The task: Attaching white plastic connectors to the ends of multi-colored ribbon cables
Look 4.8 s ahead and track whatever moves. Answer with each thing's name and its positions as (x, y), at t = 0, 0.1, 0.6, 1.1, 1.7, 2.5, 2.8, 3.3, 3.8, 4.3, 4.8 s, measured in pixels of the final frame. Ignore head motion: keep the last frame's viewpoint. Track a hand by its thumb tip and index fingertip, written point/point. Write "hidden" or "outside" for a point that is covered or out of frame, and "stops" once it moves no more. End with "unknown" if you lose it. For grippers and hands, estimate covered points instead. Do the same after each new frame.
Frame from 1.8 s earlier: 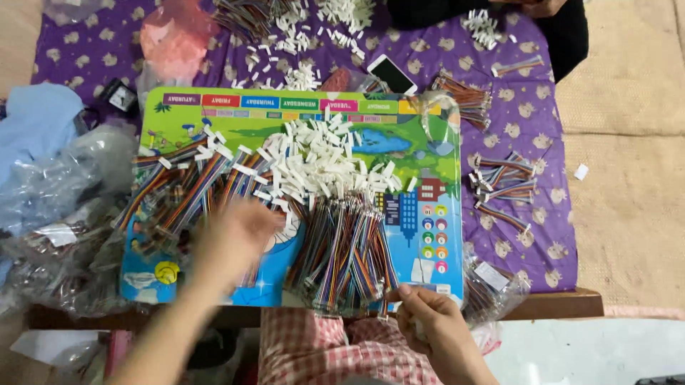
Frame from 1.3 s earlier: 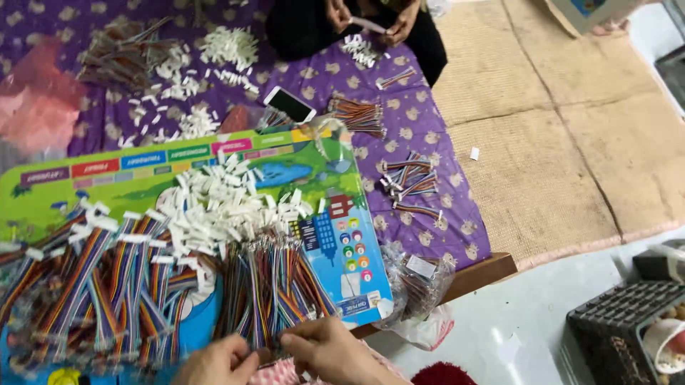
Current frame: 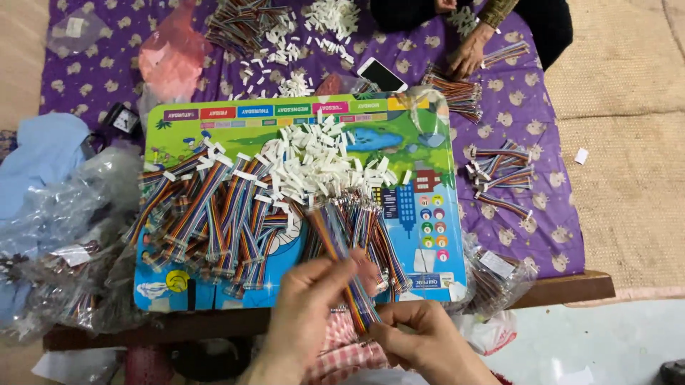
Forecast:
rainbow ribbon cable: (345, 269) (350, 267) (356, 336) (356, 334) (353, 320) (344, 333) (344, 329) (300, 305) (326, 333) (332, 359) (316, 348)
white plastic connector: hidden hidden hidden hidden hidden (381, 281) (383, 295) (354, 280) (366, 299) (363, 314) (380, 319)
left hand: (354, 263)/(371, 259) (366, 275)/(380, 286) (392, 299)/(372, 324) (388, 301)/(371, 328) (383, 289)/(385, 313) (379, 311)/(378, 335) (376, 310)/(377, 319) (321, 276)/(330, 284) (362, 309)/(363, 324) (378, 356)/(372, 369) (368, 334)/(362, 352)
right hand: (369, 328)/(393, 349) (370, 330)/(388, 353) (383, 275)/(386, 303) (396, 269)/(419, 321) (402, 258)/(374, 277) (391, 283)/(374, 284) (385, 291)/(362, 286) (355, 291)/(362, 267) (370, 300)/(358, 299) (365, 316)/(368, 322) (388, 327)/(379, 317)

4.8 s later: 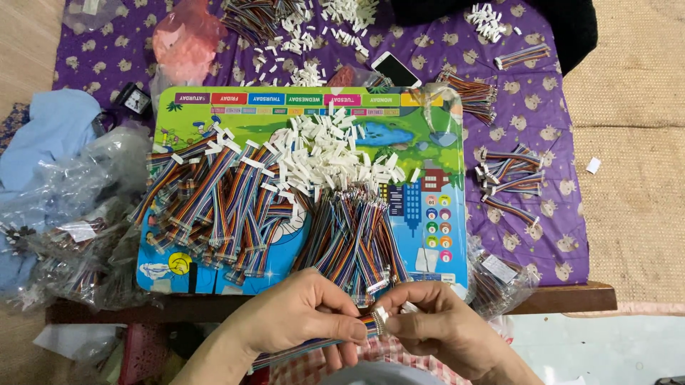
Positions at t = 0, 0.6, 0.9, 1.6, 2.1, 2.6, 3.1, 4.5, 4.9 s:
rainbow ribbon cable: (316, 342) (321, 333) (323, 329) (318, 312) (311, 307) (310, 310) (308, 306) hidden (210, 189)
white plastic connector: (381, 318) (390, 307) (391, 299) (380, 296) (370, 284) (365, 289) (357, 286) hidden (225, 144)
left hand: (369, 332)/(362, 349) (374, 328)/(364, 345) (372, 326)/(355, 337) (367, 319)/(353, 331) (361, 311)/(351, 337) (362, 303)/(344, 317) (365, 305)/(344, 318) (297, 246)/(304, 237) (350, 279)/(331, 266)
right hand: (389, 326)/(380, 316) (389, 319)/(380, 309) (386, 311)/(378, 303) (374, 313)/(377, 311) (372, 302)/(374, 301) (381, 299)/(377, 296) (377, 302)/(374, 301) (372, 276)/(375, 272) (408, 257)/(397, 271)

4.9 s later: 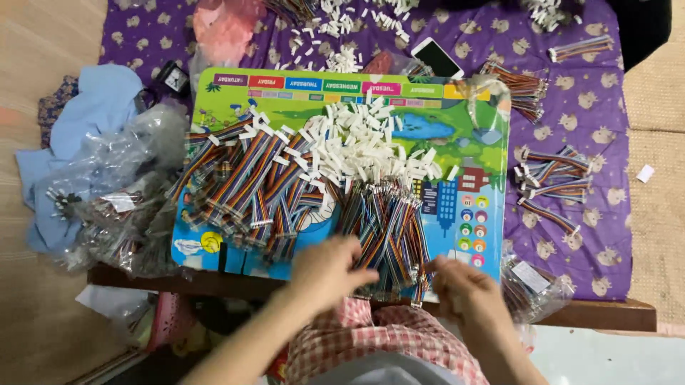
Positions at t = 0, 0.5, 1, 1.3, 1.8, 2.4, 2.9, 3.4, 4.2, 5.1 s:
rainbow ribbon cable: hidden (373, 241) (382, 251) (375, 278) (394, 343) (383, 346) (380, 353) (368, 347) (363, 325) (344, 338)
left hand: (376, 276)/(357, 261) (393, 298)/(406, 287) (408, 296)/(421, 305) (379, 250)/(390, 264) (428, 308)/(387, 334) (416, 310)/(373, 336) (416, 321)/(420, 334) (411, 309)/(410, 323) (401, 297)/(405, 303) (395, 323)/(397, 335)
right hand: (438, 259)/(425, 273) (382, 306)/(402, 337) (398, 326)/(405, 348) (393, 348)/(391, 362) (425, 281)/(435, 326) (429, 283)/(455, 332) (417, 284)/(438, 323) (422, 281)/(441, 328) (431, 265)/(398, 259) (409, 321)/(400, 306)

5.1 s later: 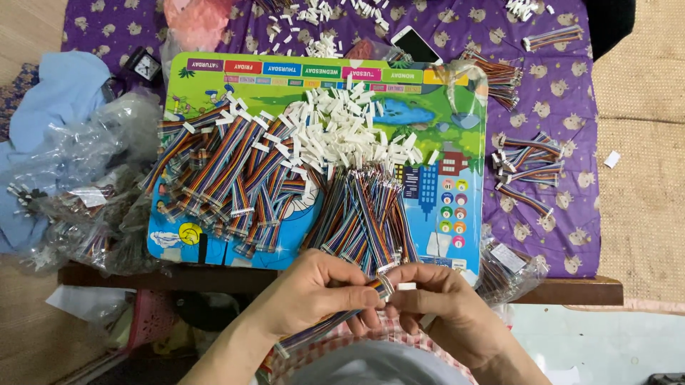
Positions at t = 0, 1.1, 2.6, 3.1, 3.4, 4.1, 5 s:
rainbow ribbon cable: (330, 318) (326, 317) (318, 318) (317, 318) (316, 320) (311, 319) (321, 310)
white plastic connector: (406, 287) (396, 292) (395, 294) (396, 294) (394, 296) (387, 295) (388, 296)
left hand: (380, 300)/(382, 312) (380, 309)/(380, 324) (376, 312)/(365, 325) (375, 313)/(367, 327) (374, 316)/(369, 328) (370, 315)/(358, 325) (374, 316)/(358, 327)
right hand: (393, 299)/(385, 286) (402, 301)/(390, 291) (396, 306)/(387, 290) (395, 304)/(388, 296) (393, 306)/(386, 294) (385, 305)/(384, 300) (387, 307)/(387, 306)

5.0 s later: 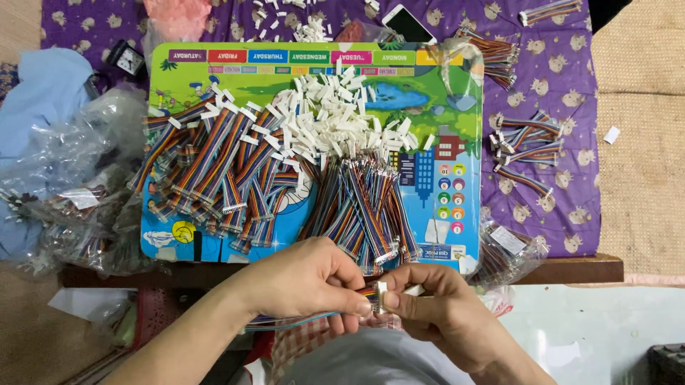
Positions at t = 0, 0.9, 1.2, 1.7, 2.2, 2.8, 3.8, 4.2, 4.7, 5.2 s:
rainbow ribbon cable: (312, 311) (325, 291) (326, 286) (213, 148) stops
rainbow ribbon cable: hidden hidden hidden hidden (373, 217) (362, 211) (371, 295) (375, 302) (367, 298) (367, 298)
white plastic connector: (382, 293) (387, 280) (383, 271) (235, 104) stops
left hand: (371, 311)/(356, 323) (376, 287)/(359, 316) (369, 281)/(336, 293) (247, 133)/(242, 133) (364, 246)/(375, 253) (396, 269)/(411, 257) (411, 258)/(385, 287) (401, 265)/(357, 293) (393, 270)/(406, 263) (396, 271)/(400, 287)
right hand: (384, 299)/(385, 298) (383, 289)/(387, 289) (383, 280)/(389, 281) (403, 243)/(401, 254) (386, 269)/(408, 281) (390, 278)/(401, 294) (411, 241)/(396, 260) (409, 238)/(416, 267) (404, 241)/(383, 259) (408, 241)/(390, 268)

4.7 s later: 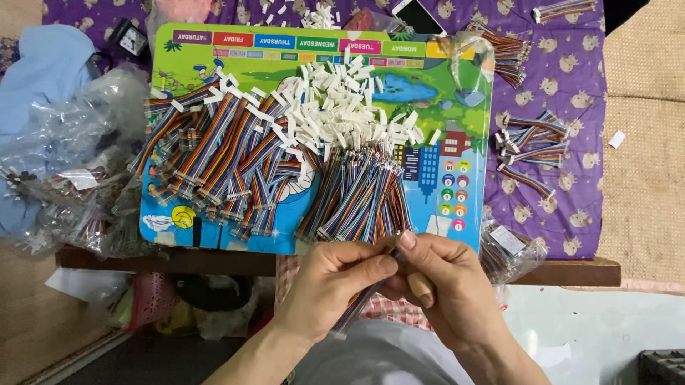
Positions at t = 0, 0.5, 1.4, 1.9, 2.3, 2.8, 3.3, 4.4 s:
rainbow ribbon cable: (366, 291) (366, 291) (348, 303) (340, 302) (326, 300) (324, 298) (324, 299) (320, 296)
white plastic connector: hidden hidden hidden (387, 271) (401, 276) (400, 276) (400, 278) (394, 275)
left hand: (393, 264)/(407, 259) (397, 266)/(400, 282) (388, 282)/(391, 297) (393, 293)/(389, 308) (383, 294)/(378, 306) (386, 295)/(378, 306) (386, 298)/(376, 311) (381, 297)/(369, 304)
right hand: (406, 236)/(384, 253) (410, 236)/(391, 263) (415, 259)/(393, 287) (397, 293)/(380, 271) (407, 290)/(394, 274) (408, 287)/(395, 273) (407, 288)/(394, 274) (401, 286)/(392, 271)

